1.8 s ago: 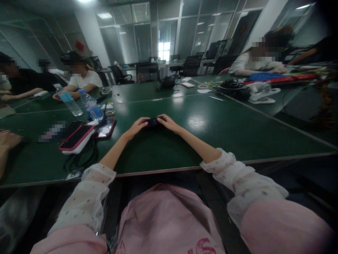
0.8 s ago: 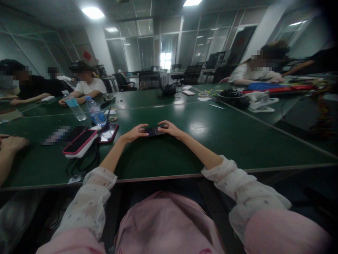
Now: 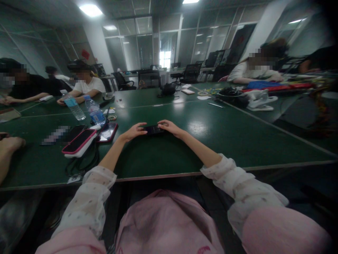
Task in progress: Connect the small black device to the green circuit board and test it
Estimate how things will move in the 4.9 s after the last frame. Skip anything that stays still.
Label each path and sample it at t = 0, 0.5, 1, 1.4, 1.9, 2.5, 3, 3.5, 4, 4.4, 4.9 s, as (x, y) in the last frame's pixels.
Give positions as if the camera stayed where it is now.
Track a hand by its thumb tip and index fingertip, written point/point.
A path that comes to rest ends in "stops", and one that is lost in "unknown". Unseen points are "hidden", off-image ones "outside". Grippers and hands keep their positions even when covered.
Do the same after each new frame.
small black device casing: (153, 129) (153, 129) (152, 128) (152, 128) (152, 128) (151, 121) (142, 120) (141, 123) stops
left hand: (147, 133)/(147, 123) (148, 133)/(147, 122) (150, 134)/(149, 125) (150, 133)/(148, 125) (149, 133)/(149, 125) (147, 127)/(144, 120) (140, 126)/(137, 120) (139, 128)/(137, 122) stops
right hand: (159, 126)/(158, 123) (159, 125)/(159, 124) (159, 123)/(159, 125) (160, 122)/(159, 124) (160, 121)/(159, 123) (165, 117)/(162, 121) (160, 124)/(160, 123) stops

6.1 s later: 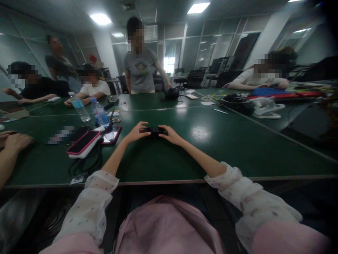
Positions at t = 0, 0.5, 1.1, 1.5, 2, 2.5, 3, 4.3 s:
small black device casing: (154, 131) (154, 131) (153, 132) (153, 132) (154, 132) (147, 119) (143, 127) (150, 125)
left hand: (149, 135)/(148, 124) (149, 138)/(150, 128) (149, 138)/(150, 128) (150, 138)/(150, 128) (150, 138)/(150, 128) (144, 126)/(141, 117) (142, 131)/(139, 123) (147, 130)/(145, 119)
right hand: (160, 135)/(158, 126) (160, 136)/(158, 127) (160, 135)/(158, 127) (160, 135)/(158, 127) (159, 138)/(159, 124) (162, 130)/(162, 123) (160, 134)/(162, 129) (164, 129)/(163, 126)

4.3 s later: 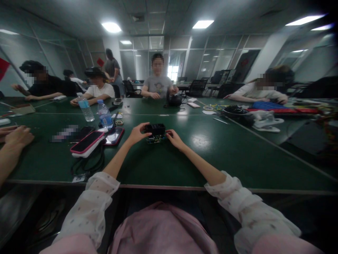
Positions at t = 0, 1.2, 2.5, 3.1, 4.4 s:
small black device casing: (154, 130) (156, 135) (156, 135) (156, 135) (146, 130)
left hand: (151, 134)/(149, 123) (151, 141)/(152, 131) (152, 141)/(152, 130) (152, 141)/(152, 130) (145, 135)/(141, 127)
right hand: (166, 134)/(165, 132) (164, 140)/(162, 130) (164, 137)/(163, 130) stops

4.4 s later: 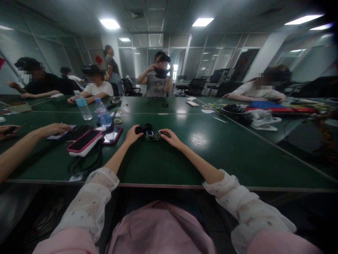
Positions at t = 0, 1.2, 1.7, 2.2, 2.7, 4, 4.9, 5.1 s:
small black device casing: (144, 129) (155, 130) (155, 134) (155, 134) (156, 131) (144, 129) stops
left hand: (143, 134)/(140, 126) (150, 136)/(149, 125) (149, 133)/(148, 125) (151, 138)/(150, 129) (151, 135)/(150, 127) (144, 135)/(141, 127) (143, 134)/(143, 130) (144, 134)/(143, 131)
right hand: (162, 136)/(160, 131) (163, 135)/(163, 126) (163, 135)/(162, 128) (163, 134)/(160, 131) (169, 129)/(166, 127) (160, 138)/(157, 132) stops

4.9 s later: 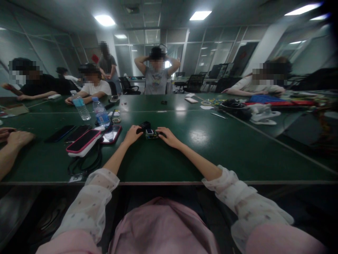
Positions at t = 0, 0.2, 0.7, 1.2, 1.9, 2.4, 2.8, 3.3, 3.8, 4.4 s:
left hand: (142, 132)/(142, 128) (143, 132)/(142, 128) (153, 134)/(152, 127) (152, 134)/(153, 128) (153, 134)/(155, 128) (152, 134)/(155, 128) (152, 134)/(156, 128) (152, 132)/(153, 126) (143, 128)/(142, 123) (143, 131)/(139, 123)

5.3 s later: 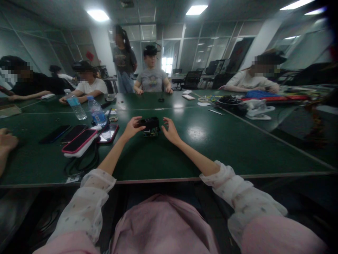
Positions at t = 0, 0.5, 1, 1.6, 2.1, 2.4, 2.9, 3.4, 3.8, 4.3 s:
small black device casing: (149, 123) (151, 126) (152, 130) (151, 130) (150, 128) (147, 128) (155, 129) (152, 130) stops
left hand: (145, 128)/(141, 118) (146, 131)/(145, 120) (146, 129)/(145, 121) (148, 136)/(147, 126) (146, 134)/(144, 124) (145, 133)/(140, 123) (146, 126)/(149, 130) (148, 136)/(147, 126) (148, 137)/(147, 128) (149, 137)/(147, 129)
right hand: (163, 127)/(163, 117) (160, 131)/(159, 119) (157, 134)/(156, 125) (158, 134)/(156, 126) (158, 133)/(158, 124) (158, 133)/(158, 125) (155, 135)/(157, 124) (157, 136)/(157, 126) (158, 135)/(158, 125) (158, 131)/(158, 124)

